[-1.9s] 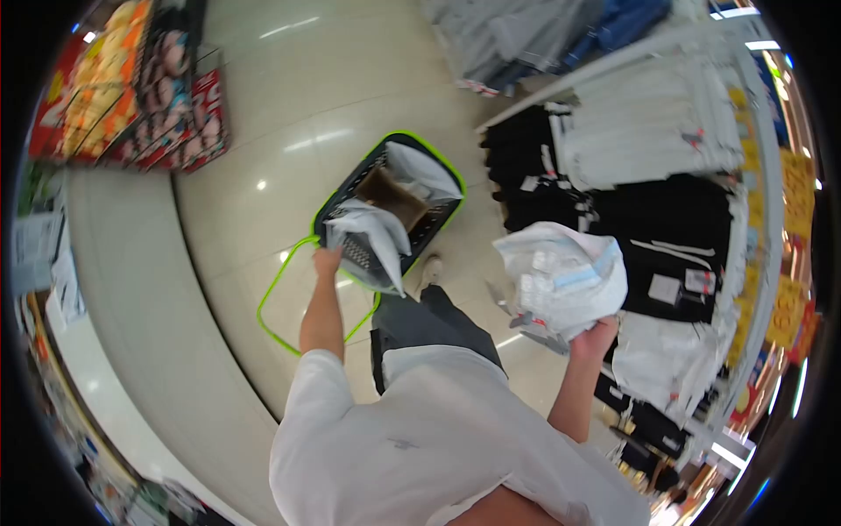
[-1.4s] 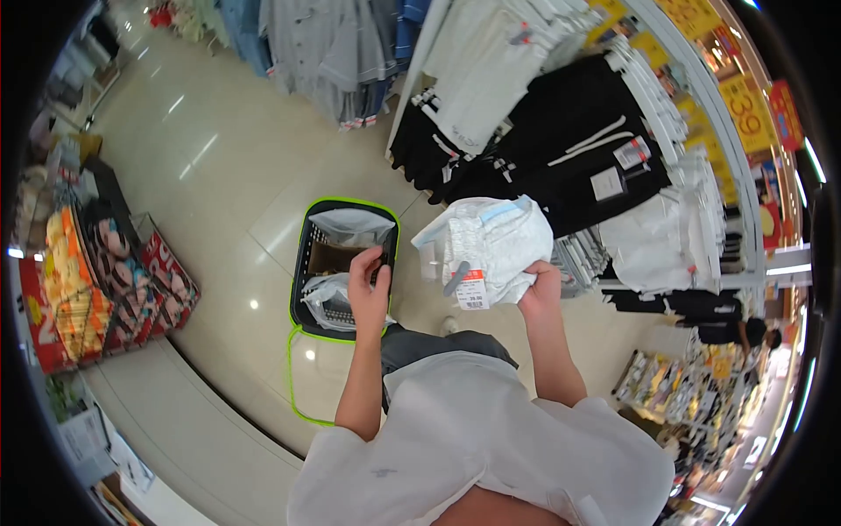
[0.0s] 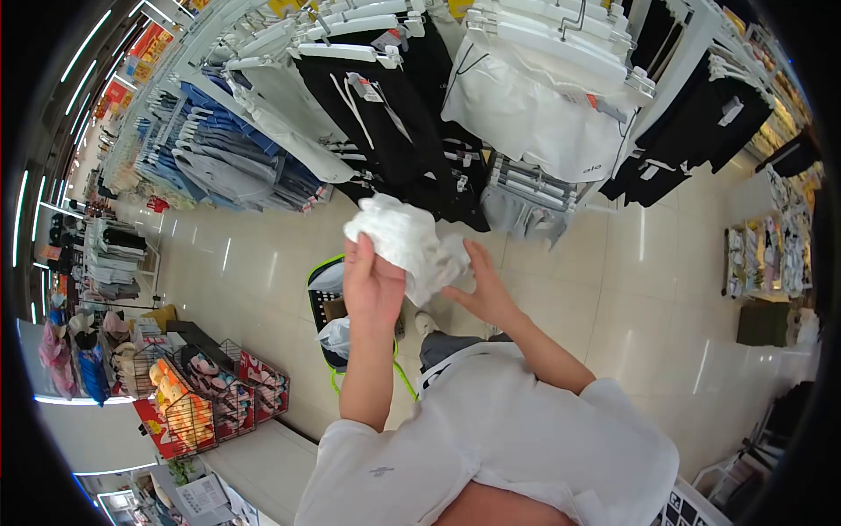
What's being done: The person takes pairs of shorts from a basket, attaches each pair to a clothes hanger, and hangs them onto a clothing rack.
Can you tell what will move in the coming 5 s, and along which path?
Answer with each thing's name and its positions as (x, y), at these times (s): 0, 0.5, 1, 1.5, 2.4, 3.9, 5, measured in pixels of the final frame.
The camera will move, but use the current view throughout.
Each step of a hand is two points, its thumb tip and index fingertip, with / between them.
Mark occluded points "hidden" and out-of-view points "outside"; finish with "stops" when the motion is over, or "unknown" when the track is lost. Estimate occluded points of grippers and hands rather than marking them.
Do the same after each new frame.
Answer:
white drawstring shorts with blue side stripe: (405, 245) (429, 240) (425, 246) (493, 283) (497, 294) (467, 234) (503, 226)
left hand: (366, 234)/(380, 205) (398, 252)/(389, 227) (384, 243)/(377, 229) (409, 237)/(389, 248) (363, 260)/(341, 243) (314, 183)/(293, 164) (334, 164)/(324, 143)
right hand: (446, 292)/(471, 239) (436, 332)/(431, 312) (479, 309)/(483, 292) (534, 238)/(557, 227) (613, 264)/(620, 240) (635, 144)/(664, 134) (673, 147)/(678, 129)

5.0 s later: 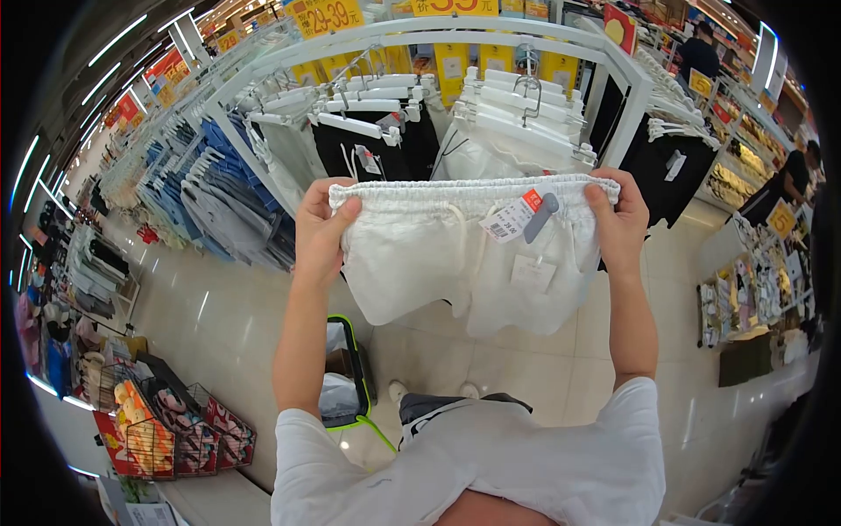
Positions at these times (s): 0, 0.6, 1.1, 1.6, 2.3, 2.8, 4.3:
white drawstring shorts with blue side stripe: (467, 247) (364, 277) (249, 274) (228, 257) (220, 207) (208, 234) (398, 281)
white clip hanger with metal hook: hidden hidden hidden (263, 117) (263, 117) (258, 111) (432, 255)
left hand: (358, 199)/(352, 185) (290, 237)/(290, 229) (200, 259)/(198, 253) (186, 240)/(184, 243) (195, 208)/(192, 210) (177, 234)/(177, 236) (409, 250)/(406, 242)
right hand: (588, 188)/(592, 176) (452, 234)/(455, 220) (316, 235)/(323, 225) (283, 230)/(285, 228) (275, 119)/(291, 103) (274, 119)/(282, 121) (444, 273)/(460, 227)

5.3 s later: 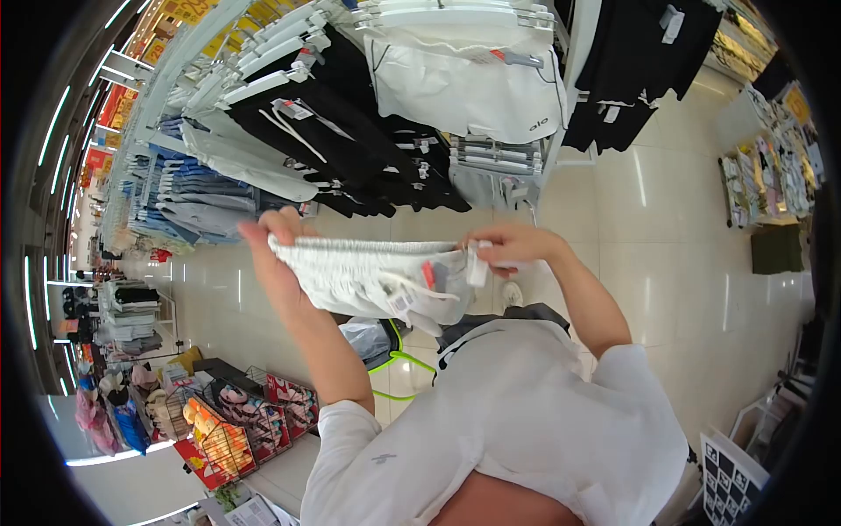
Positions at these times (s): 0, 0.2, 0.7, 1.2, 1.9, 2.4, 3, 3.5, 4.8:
white drawstring shorts with blue side stripe: (378, 279) (378, 274) (441, 259) (461, 257) (455, 247) (467, 252) (468, 259) (470, 258) (455, 268)
white clip hanger with metal hook: (478, 263) (487, 304) (585, 278) (593, 278) (606, 291) (563, 271) (542, 265) (535, 264) (527, 331)
left hand: (235, 225)/(281, 235) (261, 194)/(295, 200) (398, 212)/(380, 216) (407, 225)/(409, 218) (386, 221)/(379, 210) (435, 241)/(427, 217) (457, 252)/(453, 227) (465, 271)/(472, 234) (441, 337)/(417, 298)
right hand: (480, 256)/(463, 255) (489, 308)/(475, 303) (518, 336)/(526, 305) (528, 302)/(538, 280) (528, 282)/(545, 267) (530, 250)/(539, 243) (495, 283)/(508, 252) (478, 271)/(493, 244) (462, 213)/(450, 179)

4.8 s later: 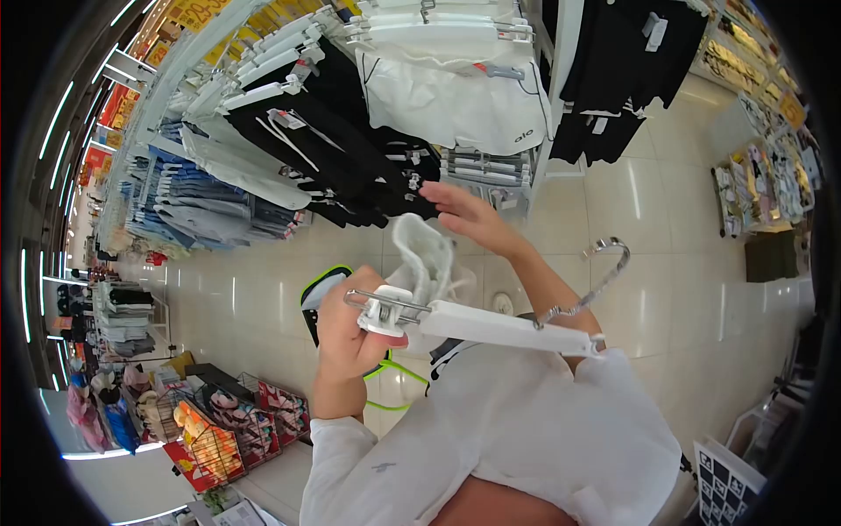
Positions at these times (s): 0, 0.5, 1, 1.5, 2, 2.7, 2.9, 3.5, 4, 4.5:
white drawstring shorts with blue side stripe: (423, 266) (395, 287) (413, 244) (404, 232) (457, 282) (469, 307) (459, 304) (455, 295) (461, 289) (446, 279)
white clip hanger with metal hook: (493, 327) (387, 225) (401, 195) (419, 195) (419, 242) (465, 272) (464, 258) (453, 247) stops
left hand: (408, 330)/(387, 294) (271, 264)/(277, 242) (311, 212)/(319, 201) (484, 265)/(475, 243) (461, 278)/(454, 273) (450, 293)/(449, 277) (448, 290)/(445, 271) (429, 291)/(434, 239) (438, 291)/(431, 235) (433, 266)/(426, 226)
right hand: (441, 219)/(430, 186) (484, 269)/(472, 239) (495, 211)/(493, 200) (485, 218)/(488, 218) (466, 233)/(470, 213) (464, 217)/(436, 246) (474, 195)/(450, 246) (495, 166)/(462, 226) (462, 194)/(460, 229) (475, 207)/(458, 237)

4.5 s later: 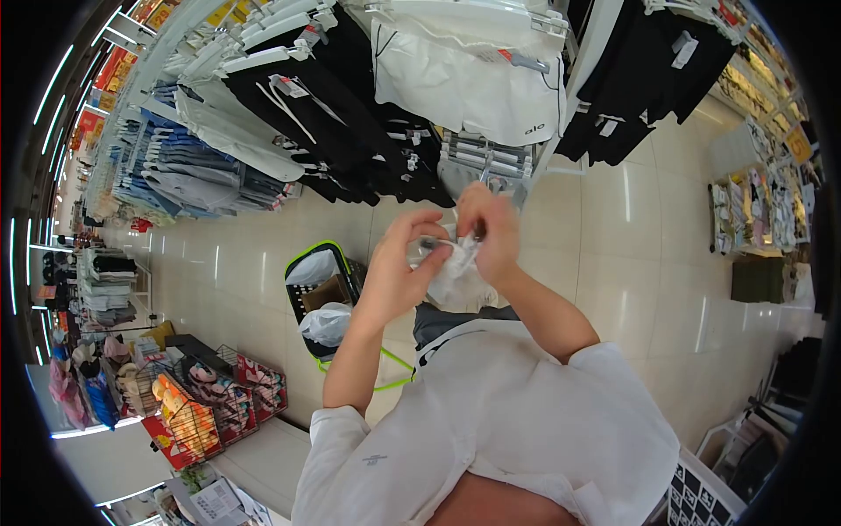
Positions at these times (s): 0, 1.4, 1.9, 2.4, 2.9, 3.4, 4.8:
white drawstring shorts with blue side stripe: (455, 274) (257, 243) (225, 220) (253, 193) (226, 166) (178, 120) (213, 91)
white clip hanger with metal hook: (460, 242) (235, 196) (207, 196) (245, 172) (235, 142) (185, 93) (214, 78)
left hand: (441, 257)/(437, 215) (165, 241)/(178, 234) (143, 241)/(156, 236) (159, 199)/(172, 199) (184, 158)/(196, 160) (214, 162)/(222, 158) (241, 132)/(237, 128)
right hand: (496, 202)/(471, 230) (263, 188)/(254, 161) (267, 219)/(277, 203) (223, 154)/(231, 110) (235, 135)/(240, 111) (191, 91)/(211, 72) (223, 77)/(230, 70)

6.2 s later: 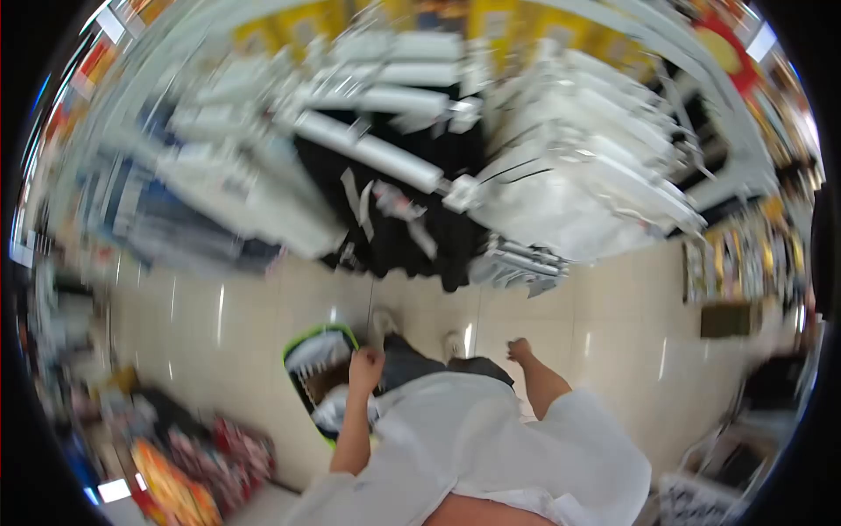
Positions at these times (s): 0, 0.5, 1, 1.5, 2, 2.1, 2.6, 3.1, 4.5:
clear plastic bag of white shorts: (335, 408) (335, 408) (335, 408) (335, 408) (335, 408) (338, 412) (333, 422) (327, 426) (343, 431)
left hand: (382, 356)/(374, 357) (386, 439)/(385, 444) (390, 476)/(394, 480) (351, 448)/(359, 457) (353, 421)/(337, 422) (360, 420)/(348, 423) (364, 432)/(356, 440) (354, 434)/(349, 441) (368, 455)/(372, 453)
right hand: (505, 346)/(508, 349) (523, 378)/(524, 381) (476, 379)/(480, 379) (419, 371)/(427, 368) (341, 389)/(342, 386) (340, 392)/(339, 388) (335, 401)/(331, 400) (343, 420)/(342, 416) (351, 423)/(348, 422)

